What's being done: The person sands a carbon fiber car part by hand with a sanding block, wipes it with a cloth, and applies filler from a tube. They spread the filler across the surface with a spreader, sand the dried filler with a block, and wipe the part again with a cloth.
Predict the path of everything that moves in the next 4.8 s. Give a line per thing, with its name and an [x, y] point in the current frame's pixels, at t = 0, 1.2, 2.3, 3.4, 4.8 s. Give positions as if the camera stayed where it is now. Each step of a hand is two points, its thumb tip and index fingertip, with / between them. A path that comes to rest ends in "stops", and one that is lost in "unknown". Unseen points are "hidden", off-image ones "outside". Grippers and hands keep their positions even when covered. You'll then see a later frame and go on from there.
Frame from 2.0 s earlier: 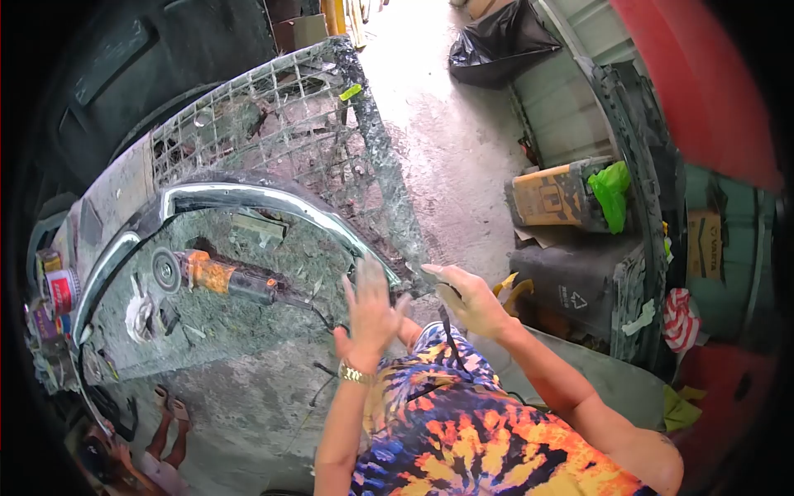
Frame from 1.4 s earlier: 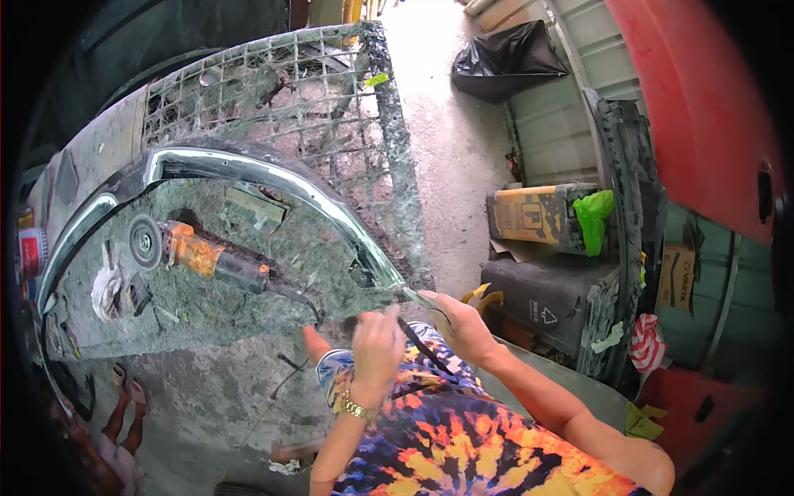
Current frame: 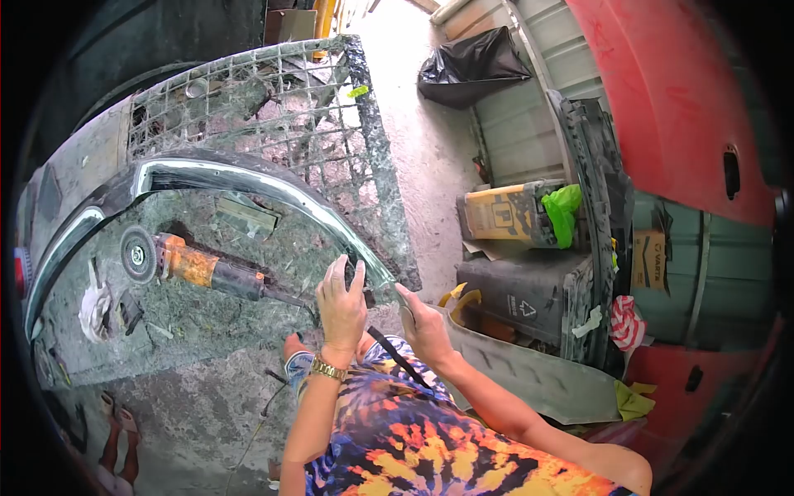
small folded sandpaper piece: [407, 308] [442, 289] [394, 260] [227, 185] [177, 166]
left hand: [356, 285]/[359, 258] [403, 313]/[392, 279] [346, 253]/[321, 207] [134, 199]/[138, 164] [133, 204]/[142, 167]
right hand: [405, 312]/[399, 283] [436, 288]/[433, 265] [386, 264]/[388, 237] [229, 189]/[215, 164] [179, 172]/[162, 150]

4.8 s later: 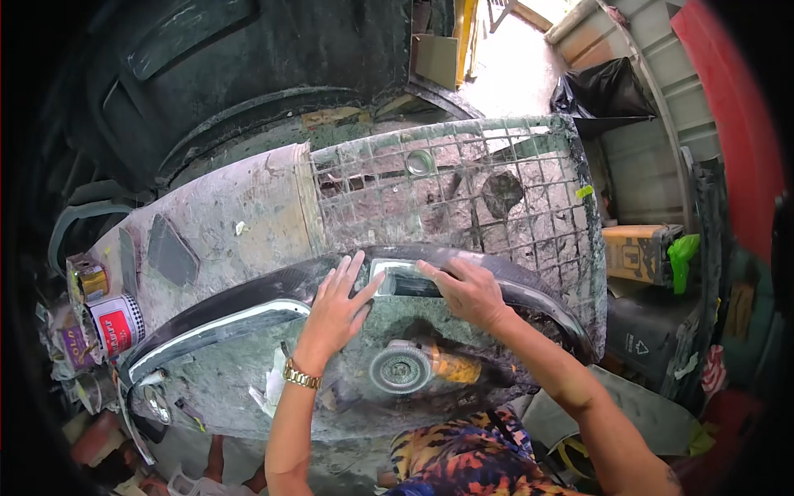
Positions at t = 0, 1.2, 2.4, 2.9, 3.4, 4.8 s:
long curved carbon fiber car part: [295, 288] [295, 288] [281, 285] [288, 282] [262, 296] [262, 295]
small folded sandpaper piece: [439, 275] [434, 270] [328, 401] stops
left hand: [364, 305]/[382, 270] [310, 444]/[320, 448] [176, 336]/[169, 326] [171, 309]/[174, 307] [170, 310]/[173, 308] [203, 326]/[196, 317]
right hand: [440, 281]/[420, 258] [441, 279]/[421, 261] [334, 412]/[321, 398] [265, 314]/[260, 288] [207, 321]/[211, 318] [279, 302]/[284, 287]

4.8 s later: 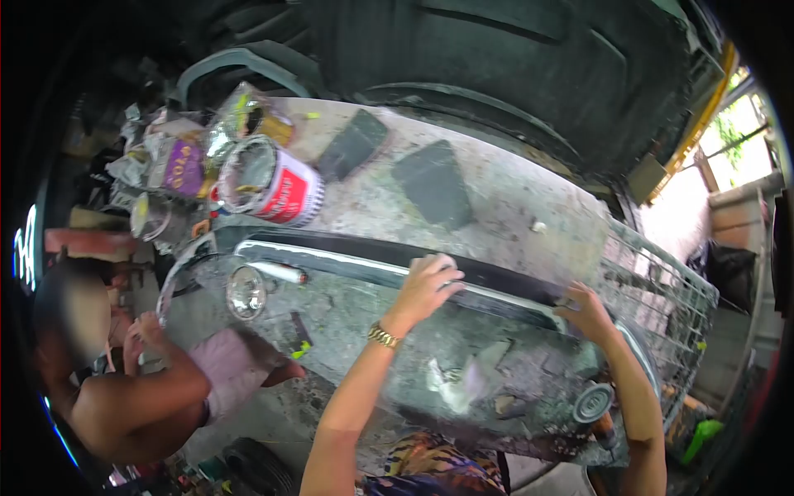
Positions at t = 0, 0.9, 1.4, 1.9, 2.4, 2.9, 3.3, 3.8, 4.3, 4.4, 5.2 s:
long curved carbon fiber car part: [511, 289] [472, 277] [468, 276] [459, 273] [495, 281] [508, 286] [523, 291] stops
left hand: [460, 283]/[456, 268] [323, 252]/[319, 242] [293, 247]/[289, 236] [257, 242]/[250, 233] [317, 250]/[288, 239] [427, 278]/[390, 256] [503, 303]/[472, 277] [567, 339]/[554, 305] [565, 362]/[568, 328] [561, 362]/[568, 328] [550, 352]/[566, 325]
right hand: [555, 311]/[563, 302] [555, 311]/[566, 305] [557, 313]/[567, 307] [556, 311]/[565, 305] [555, 310]/[567, 304] [555, 309]/[565, 302] [555, 310]/[563, 301] [613, 315]/[613, 310] [648, 350]/[646, 343] [656, 358]/[655, 351] [626, 415]/[640, 398]

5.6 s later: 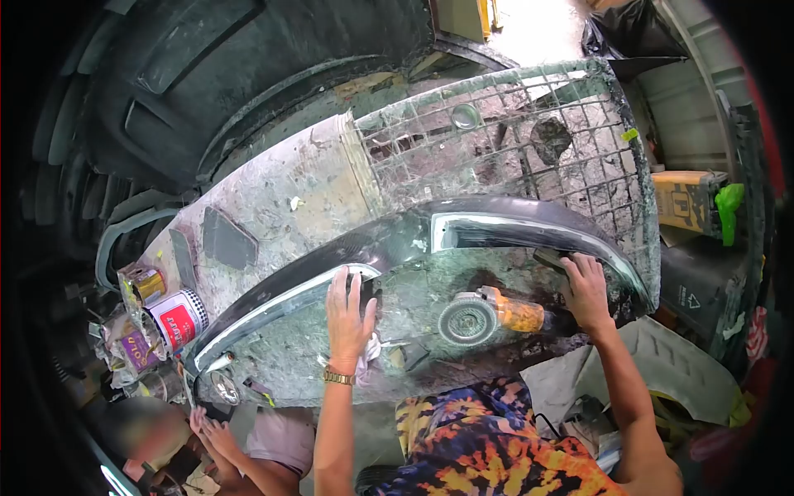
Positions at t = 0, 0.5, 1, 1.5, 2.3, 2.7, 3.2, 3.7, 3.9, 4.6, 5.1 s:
sanding block wrapped in gray sandpaper: [551, 263] [551, 267] [545, 276] [535, 291] [390, 361] [336, 334] [346, 335] stops
left hand: [374, 298]/[359, 271] [379, 278]/[358, 254] unknown
right hand: [567, 279]/[564, 257] [565, 284]/[561, 258] [576, 269]/[569, 247] [524, 336]/[540, 302] [362, 399]/[354, 379] [299, 355]/[287, 333] [269, 329]/[245, 315] [293, 315]/[267, 306] [314, 307]/[284, 297] [375, 283]/[340, 266] [319, 279]/[318, 271]

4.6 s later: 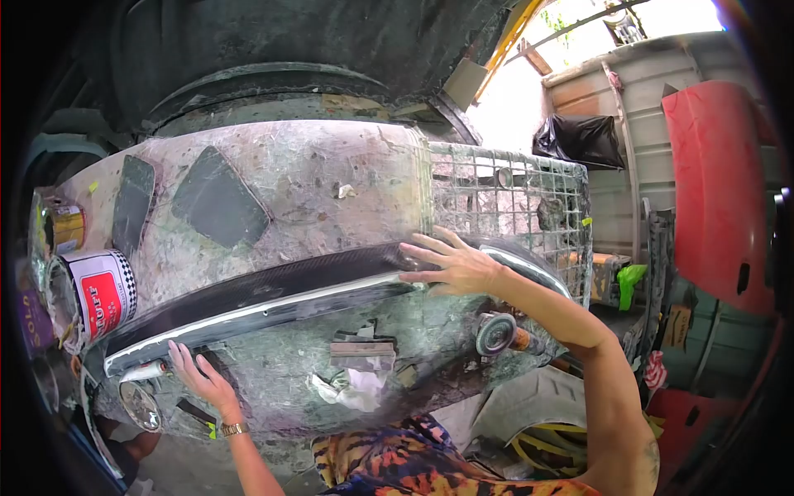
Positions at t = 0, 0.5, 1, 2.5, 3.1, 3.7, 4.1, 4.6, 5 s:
sanding block wrapped in gray sandpaper: [362, 351] [362, 351] [362, 351] [363, 372] [432, 357] [422, 363] [405, 348] [385, 340] [382, 340]
left hand: [197, 354]/[180, 341] [197, 351]/[178, 340] [197, 350]/[178, 340] [332, 370]/[329, 349] [431, 365]/[421, 349] [413, 378]/[406, 362] [416, 368]/[403, 347] [384, 359]/[379, 342] [381, 359]/[377, 343]
right hand: [428, 295]/[401, 272] [370, 281]/[370, 272] [414, 273]/[413, 263] [391, 365]/[387, 341] [439, 356]/[437, 326] [426, 371]/[417, 350] [422, 365]/[404, 343] [400, 355]/[388, 337] [391, 354]/[380, 336]

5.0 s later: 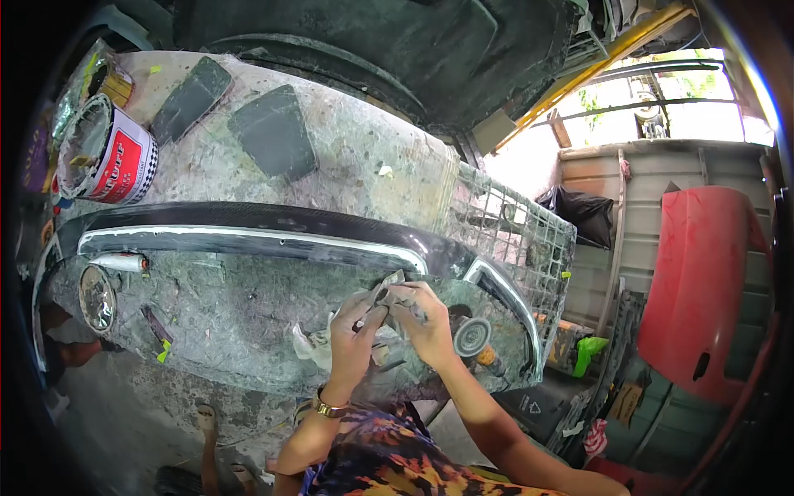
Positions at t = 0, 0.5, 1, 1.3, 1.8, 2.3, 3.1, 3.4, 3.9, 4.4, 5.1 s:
sanding block wrapped in gray sandpaper: [387, 295] [385, 301] [393, 318] [449, 327] [462, 334] [459, 347] [471, 355] [457, 359] [461, 364] [460, 362] [441, 309]
left hand: [384, 308]/[384, 294] [380, 314]/[382, 294] [377, 329]/[381, 313] [437, 374]/[451, 355] [442, 354]/[436, 338] [449, 359]/[438, 333] [415, 356]/[406, 330] [429, 375]/[426, 342] [446, 361]/[443, 344] [440, 365]/[440, 344] [422, 318]/[423, 300]
right hand: [393, 309]/[391, 287] [388, 313]/[387, 298] [394, 331]/[399, 300] [454, 334]/[446, 306] [460, 345]/[474, 318] [460, 353]/[468, 335] [494, 381]/[494, 374] [460, 386]/[458, 382] [459, 382]/[470, 363] [452, 383]/[461, 368] [433, 322]/[430, 301]

